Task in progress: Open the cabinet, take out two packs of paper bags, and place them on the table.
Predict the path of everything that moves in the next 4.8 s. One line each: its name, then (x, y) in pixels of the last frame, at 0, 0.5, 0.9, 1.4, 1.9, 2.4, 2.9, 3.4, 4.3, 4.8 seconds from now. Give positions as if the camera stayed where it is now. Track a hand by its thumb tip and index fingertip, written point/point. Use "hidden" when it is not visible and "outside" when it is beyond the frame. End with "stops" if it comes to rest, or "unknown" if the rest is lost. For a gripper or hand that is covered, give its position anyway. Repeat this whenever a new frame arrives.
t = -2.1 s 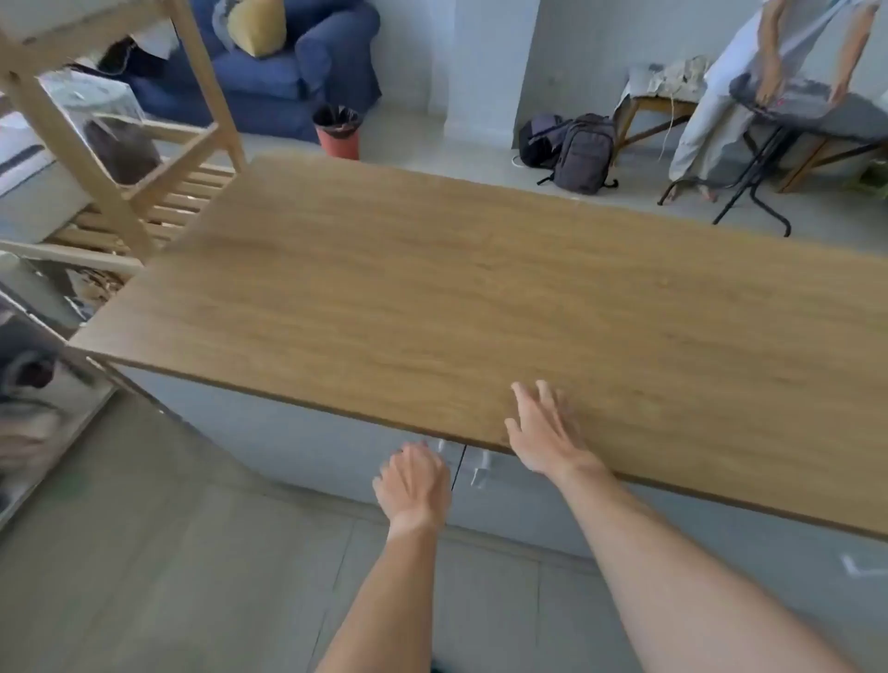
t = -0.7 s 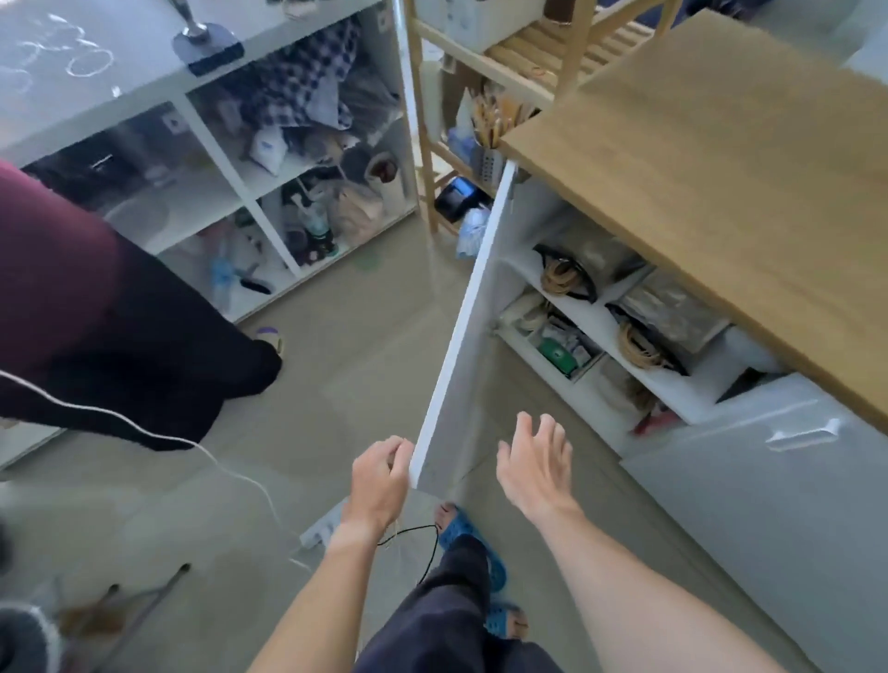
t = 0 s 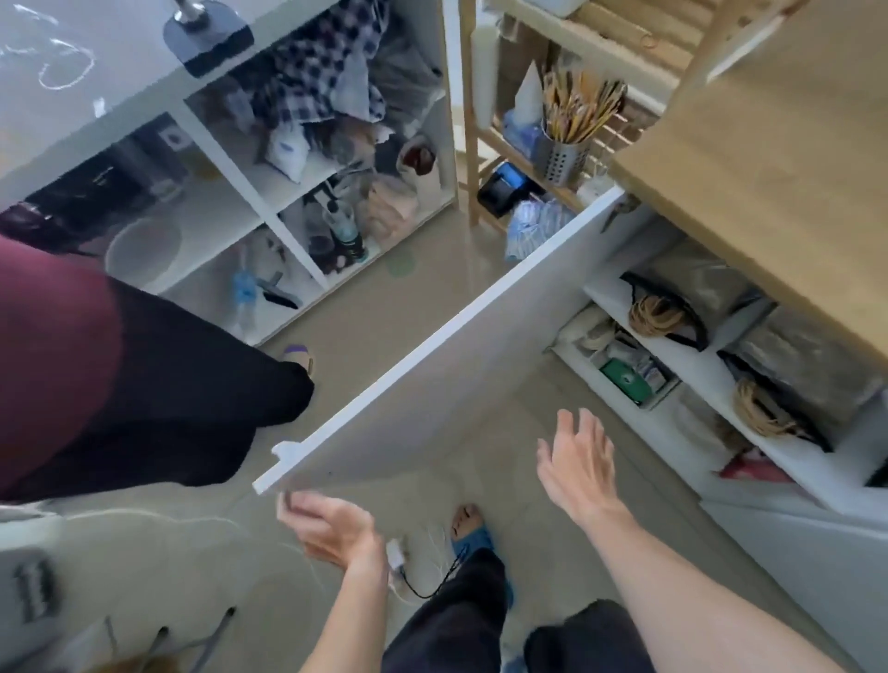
white cabinet door: (444, 368) (516, 286) stops
plastic pack of narrow paper bags: (687, 289) (687, 289) (687, 289) (689, 296) (611, 396) (700, 333) outside outside outside outside
left hand: (291, 500)/(292, 494) (606, 337)/(615, 347) (669, 272)/(664, 266) (663, 280)/(642, 281) (584, 364)/(566, 375) (643, 331)/(629, 316) outside outside (689, 365)/(683, 375) (768, 328)/(742, 330)
right hand: (545, 440)/(566, 417) (674, 356)/(704, 340) (720, 314)/(724, 314) (704, 310)/(709, 325) (655, 400)/(660, 429) (769, 388)/(808, 368) outside outside (817, 462)/(832, 468) (861, 400)/(875, 420)

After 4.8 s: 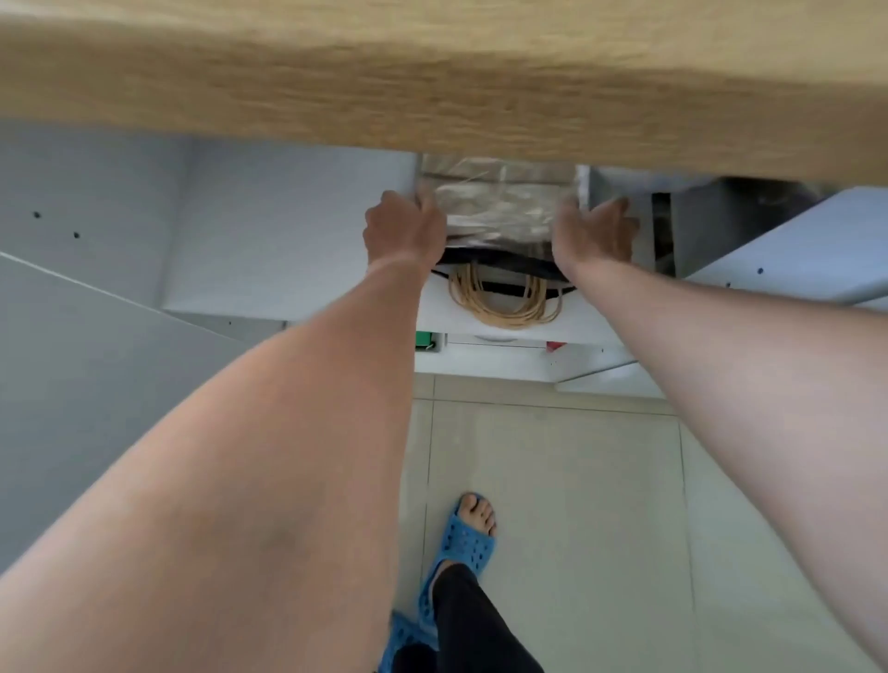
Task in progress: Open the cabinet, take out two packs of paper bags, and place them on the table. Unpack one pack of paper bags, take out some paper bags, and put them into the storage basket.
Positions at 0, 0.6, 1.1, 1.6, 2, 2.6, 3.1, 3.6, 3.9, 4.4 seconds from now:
plastic pack of wide paper bags: (499, 215) (451, 430) hidden hidden hidden outside outside stops
left hand: (419, 183)/(407, 207) (348, 450)/(343, 454) unknown
right hand: (576, 196)/(605, 206) (521, 430)/(552, 448) unknown

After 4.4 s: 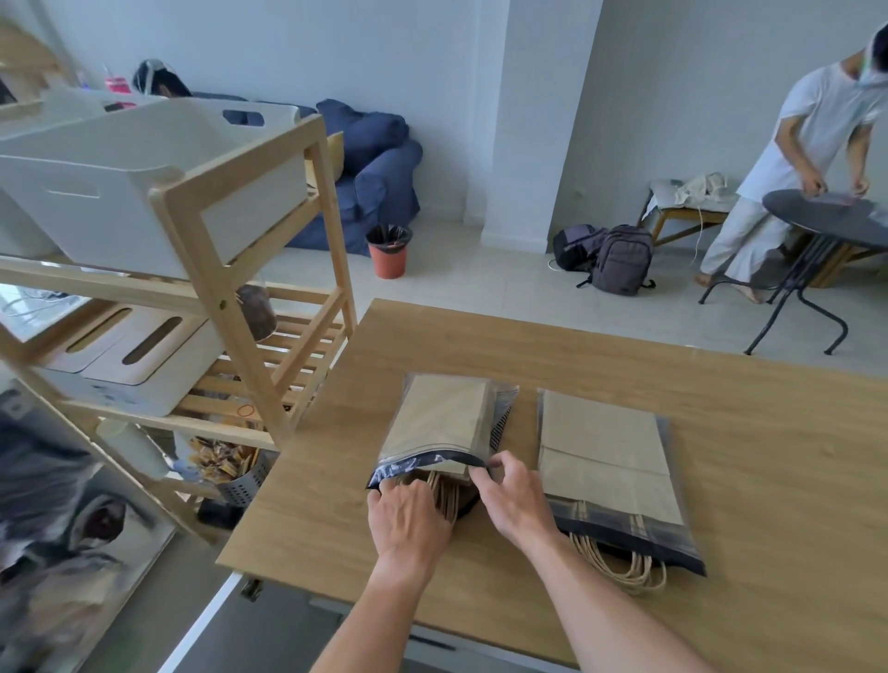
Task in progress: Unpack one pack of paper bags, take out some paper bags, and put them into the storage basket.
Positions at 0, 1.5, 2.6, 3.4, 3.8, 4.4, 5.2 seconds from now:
plastic pack of narrow paper bags: (443, 427) (463, 426) (480, 385) stops
stack of narrow brown paper bags: hidden (473, 493) (485, 487) (480, 560) (471, 561) (447, 549) (468, 550)
left hand: (430, 501)/(425, 509) (419, 454)/(405, 448) (463, 499)/(442, 494) (456, 571)/(472, 604) (466, 557)/(462, 549) (425, 551)/(431, 514) (415, 557)/(445, 514)
right hand: (472, 462)/(480, 468) (474, 465)/(500, 461) (484, 528)/(500, 510) (459, 541)/(501, 530) (456, 510)/(470, 497) (453, 508)/(478, 492) (485, 510)/(519, 503)

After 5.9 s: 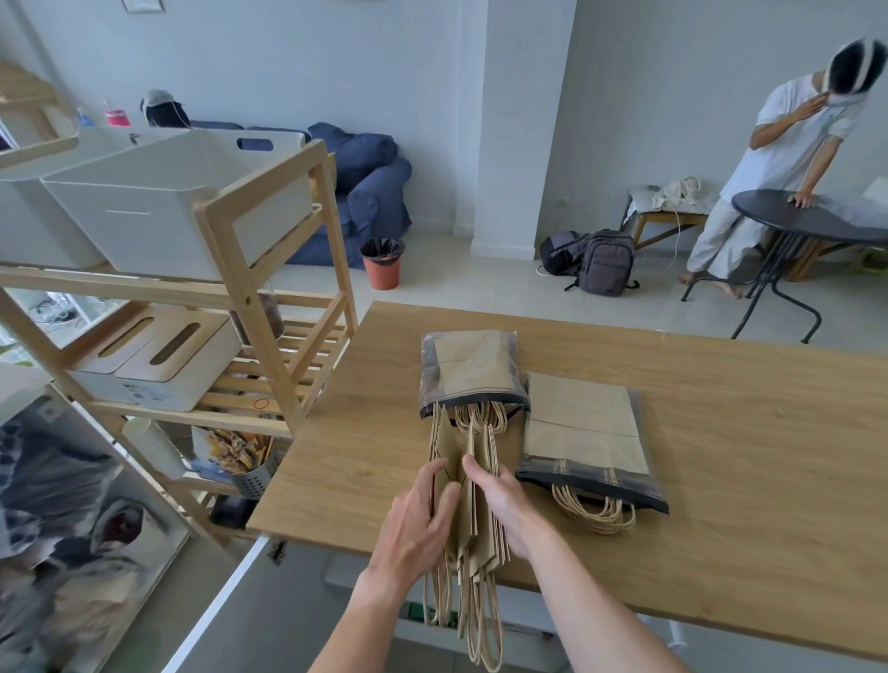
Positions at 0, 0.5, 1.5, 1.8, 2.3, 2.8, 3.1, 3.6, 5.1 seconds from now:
stack of narrow brown paper bags: (465, 493) (464, 487) (465, 480) (470, 485) (466, 478) (496, 449) (491, 431) (478, 402) (225, 72)
left hand: (457, 481)/(448, 454) (483, 497)/(448, 457) (480, 467)/(466, 448) (467, 464)/(468, 443) (462, 472)/(458, 456) (459, 453)/(473, 459) (460, 411)/(479, 421) (451, 391)/(467, 441) (198, 78)/(229, 86)
right hand: (464, 448)/(492, 456) (486, 450)/(486, 454) (479, 427)/(486, 446) (486, 432)/(484, 448) (486, 503)/(466, 489) (495, 463)/(514, 438) (505, 422)/(507, 406) (493, 407)/(499, 402) (274, 73)/(259, 68)

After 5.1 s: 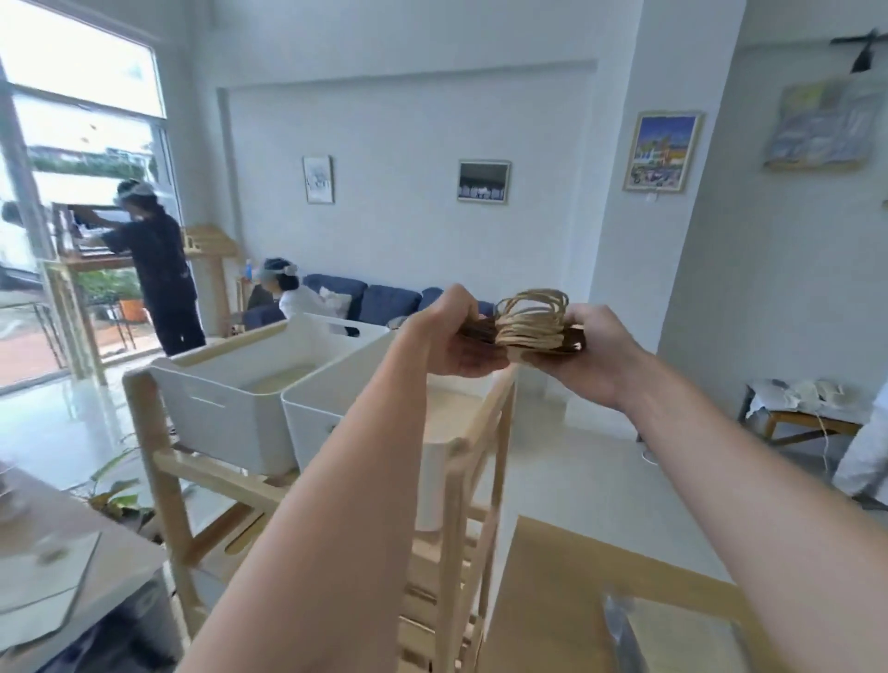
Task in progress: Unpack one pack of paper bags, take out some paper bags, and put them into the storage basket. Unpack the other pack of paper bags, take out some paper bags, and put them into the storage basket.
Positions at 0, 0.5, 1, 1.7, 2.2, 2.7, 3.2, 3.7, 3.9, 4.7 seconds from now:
stack of narrow brown paper bags: (524, 334) (271, 299) (256, 367) (270, 365) (270, 365) hidden hidden hidden hidden hidden
left hand: (476, 325)/(505, 336) (279, 294)/(269, 304) (249, 354)/(238, 365) (242, 338)/(241, 343) (371, 316)/(373, 333) (726, 581)/(720, 588) outside outside outside outside
right hand: (554, 327)/(527, 315) (302, 308)/(298, 301) (276, 358)/(271, 366) (299, 320)/(309, 320) (438, 325)/(459, 313) outside outside outside outside outside

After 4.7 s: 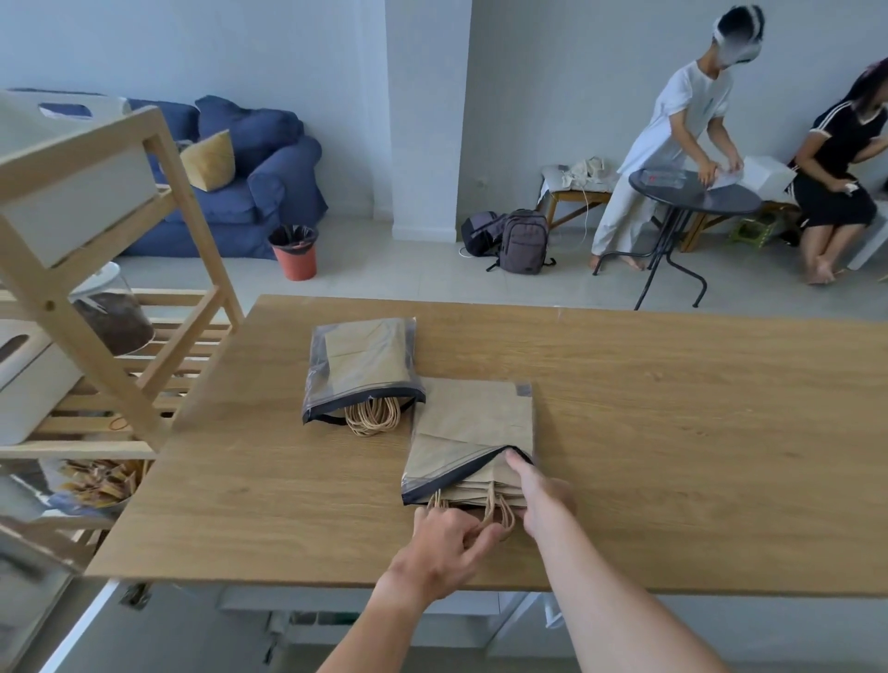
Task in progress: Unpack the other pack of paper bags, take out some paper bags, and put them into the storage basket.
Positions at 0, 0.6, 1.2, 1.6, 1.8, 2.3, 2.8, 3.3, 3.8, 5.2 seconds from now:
plastic pack of wide paper bags: (469, 434) (470, 427) (499, 426) (507, 425) (518, 404) (525, 420) (515, 427) (499, 425) stops
stack of wide brown paper bags: (479, 486) (483, 484) (507, 478) (517, 478) (526, 462) (531, 497) (540, 555) (538, 560) (369, 468) (321, 447)
left hand: (503, 523)/(460, 556) (469, 489)/(457, 503) (452, 464)/(439, 455) (457, 464)/(449, 462) (481, 429)/(460, 433) (507, 478)/(478, 495) (493, 573)/(497, 574) (471, 587)/(487, 594) (358, 506)/(368, 513) (272, 430)/(283, 405)
right hand: (502, 450)/(519, 485) (482, 475)/(505, 478) (522, 475)/(535, 468) (546, 491)/(555, 489) (546, 468)/(558, 458) (549, 473)/(567, 491) (558, 489)/(558, 497) (555, 456)/(533, 457) (334, 382)/(356, 395) (333, 383)/(338, 392)

